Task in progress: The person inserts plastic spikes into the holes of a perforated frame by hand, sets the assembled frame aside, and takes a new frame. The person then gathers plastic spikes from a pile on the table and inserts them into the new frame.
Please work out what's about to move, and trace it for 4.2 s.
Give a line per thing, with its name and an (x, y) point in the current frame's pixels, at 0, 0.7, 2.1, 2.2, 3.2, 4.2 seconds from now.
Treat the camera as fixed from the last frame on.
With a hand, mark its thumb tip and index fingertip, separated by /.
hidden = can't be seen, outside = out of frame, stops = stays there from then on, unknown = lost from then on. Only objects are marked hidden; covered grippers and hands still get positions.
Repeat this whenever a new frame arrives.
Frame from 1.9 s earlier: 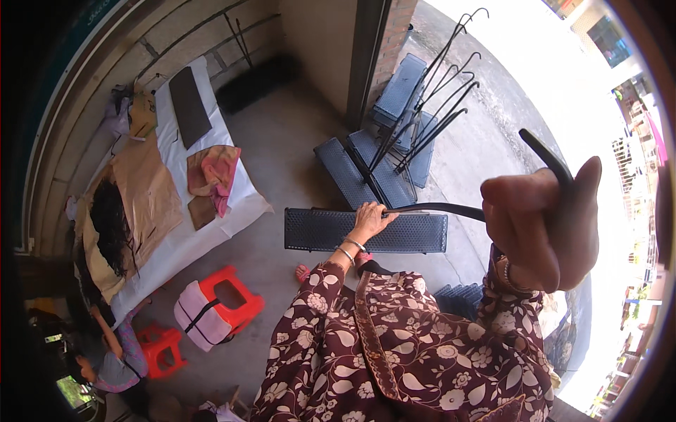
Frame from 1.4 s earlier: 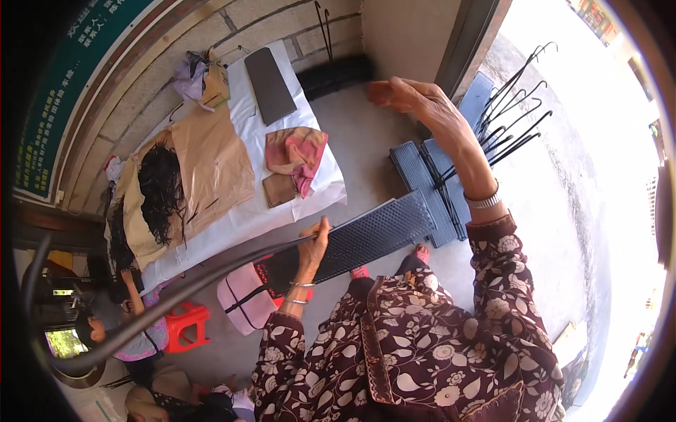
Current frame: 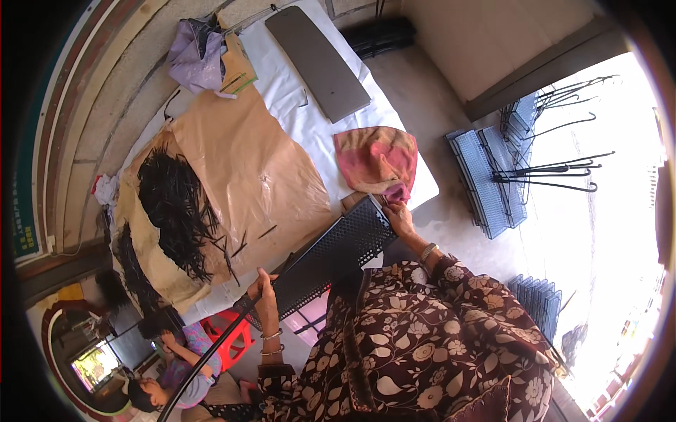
black perforated frame with hook: (322, 261) (306, 253) (298, 249) (299, 250) (301, 246) (295, 249)
left hand: (258, 269)/(274, 281) (249, 250)/(259, 262) (216, 239)/(229, 250) (217, 238)/(230, 248) (233, 224)/(243, 235) (244, 244)/(237, 227)
right hand: (384, 207)/(382, 206) (374, 205)/(374, 205) (370, 232)/(385, 220) (373, 231)/(388, 221) (381, 219)/(380, 217) (400, 216)/(400, 210)

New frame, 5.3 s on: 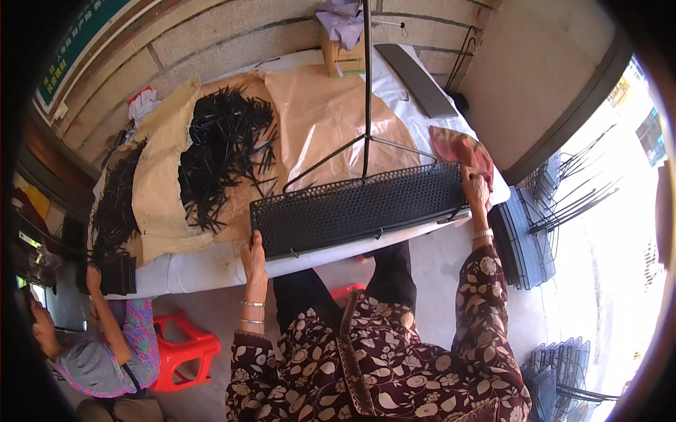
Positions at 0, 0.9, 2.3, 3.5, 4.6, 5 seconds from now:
bundle of black plastic spikes: hidden hidden hidden hidden (237, 188) (251, 187)
left hand: (253, 229)/(261, 239) (260, 251)/(269, 250) (260, 206)/(255, 207) (220, 209)/(225, 211) (232, 201)/(238, 201) (241, 215)/(243, 229)
right hand: (461, 165)/(465, 179) (471, 162)/(472, 149) (289, 199)/(288, 193) (233, 164)/(246, 166) (246, 175)/(239, 165) (243, 163)/(246, 143)

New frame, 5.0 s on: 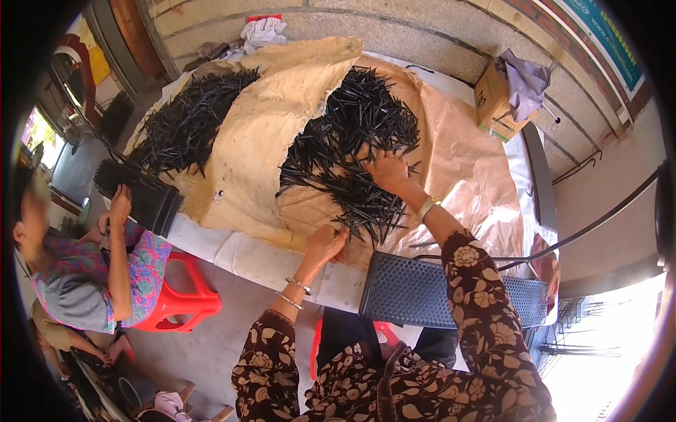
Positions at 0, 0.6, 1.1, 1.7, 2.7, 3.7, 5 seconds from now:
bundle of black plastic spikes: (361, 203) (351, 208) (353, 201) (348, 198) (354, 189) (356, 193) (353, 209)
left hand: (336, 227)/(328, 240) (329, 206)/(336, 213) (336, 190)/(342, 204) (338, 173)/(348, 177) (338, 169)/(350, 169) (349, 169)/(357, 172) (371, 206)/(349, 190)
right hand: (359, 167)/(372, 148) (330, 193)/(357, 174) (351, 195)/(358, 187) (354, 200)/(349, 183) (373, 180)/(369, 184) (391, 160)/(384, 156) (353, 180)/(348, 179)

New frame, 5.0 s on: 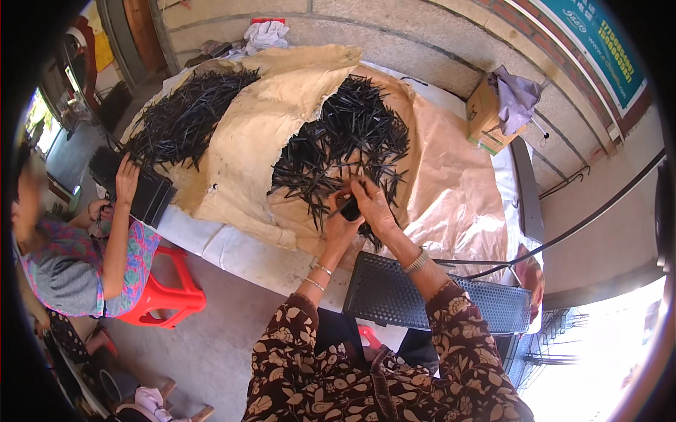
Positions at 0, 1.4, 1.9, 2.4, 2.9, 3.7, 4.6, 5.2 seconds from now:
bundle of black plastic spikes: (350, 209) (341, 218) (337, 211) (337, 219) (340, 207) (375, 287) (364, 310) (366, 310)
left hand: (368, 208)/(348, 191) (337, 200)/(339, 196) (339, 194)/(337, 191) (353, 223)/(341, 209) (339, 202)/(347, 199) (393, 291)/(394, 283) (377, 308)/(378, 311) (379, 310)/(383, 315)
right hand: (352, 181)/(347, 181) (358, 202)/(353, 192) (361, 194)/(355, 188) (348, 202)/(345, 199) (350, 209)/(357, 191) (395, 265)/(392, 266) (404, 243)/(405, 240) (385, 251)/(389, 247)

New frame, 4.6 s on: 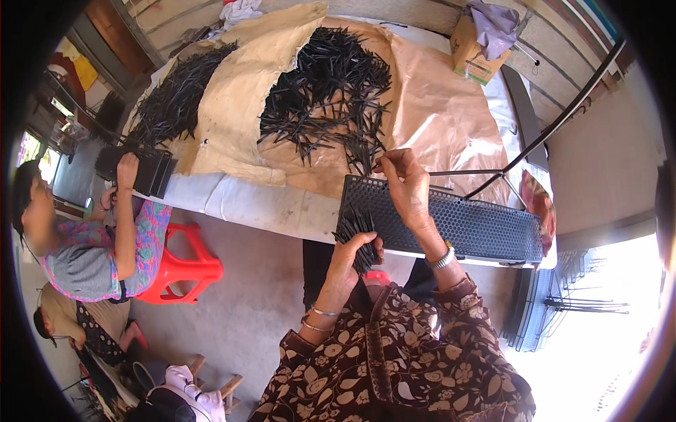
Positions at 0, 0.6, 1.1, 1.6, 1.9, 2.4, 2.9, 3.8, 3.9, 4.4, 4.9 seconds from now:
black plastic spike: hidden hidden hidden hidden hidden hidden hidden hidden hidden (388, 176) (361, 180)
right hand: (386, 161)/(387, 158) (370, 172)/(372, 167) (362, 176)/(365, 171) (363, 175)/(365, 170) (363, 174)/(365, 169) (365, 174)/(367, 168) (366, 173)/(368, 167) (369, 182)/(370, 180) (372, 198)/(374, 198) (390, 170)/(392, 170) (368, 181)/(371, 178)

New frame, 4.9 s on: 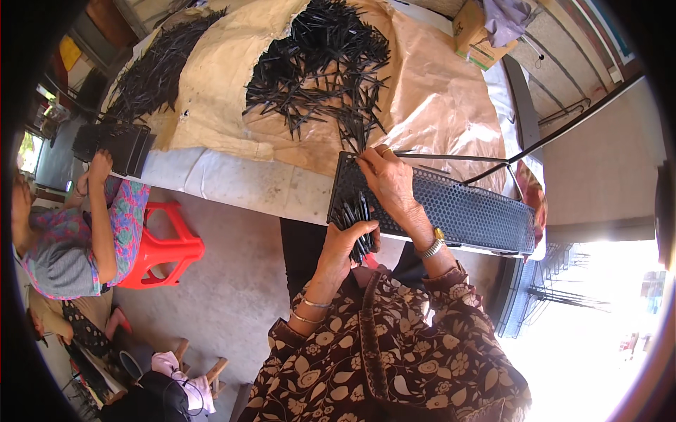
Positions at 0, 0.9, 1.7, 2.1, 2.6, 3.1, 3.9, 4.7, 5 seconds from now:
black plastic spike: hidden hidden (389, 172) (370, 158) hidden hidden hidden hidden hidden
black plastic spike: hidden hidden hidden hidden (369, 196) (387, 157) (377, 164) hidden hidden
black plastic spike: hidden hidden hidden hidden hidden hidden hidden (371, 206) (390, 195)
right hand: (364, 160)/(367, 157) (381, 151)/(383, 149) (399, 159)/(398, 159) (379, 156)/(380, 152) (379, 186)/(378, 183) (399, 148)/(402, 147) (386, 170)/(386, 160) (378, 200)/(379, 203) (403, 173)/(405, 172)

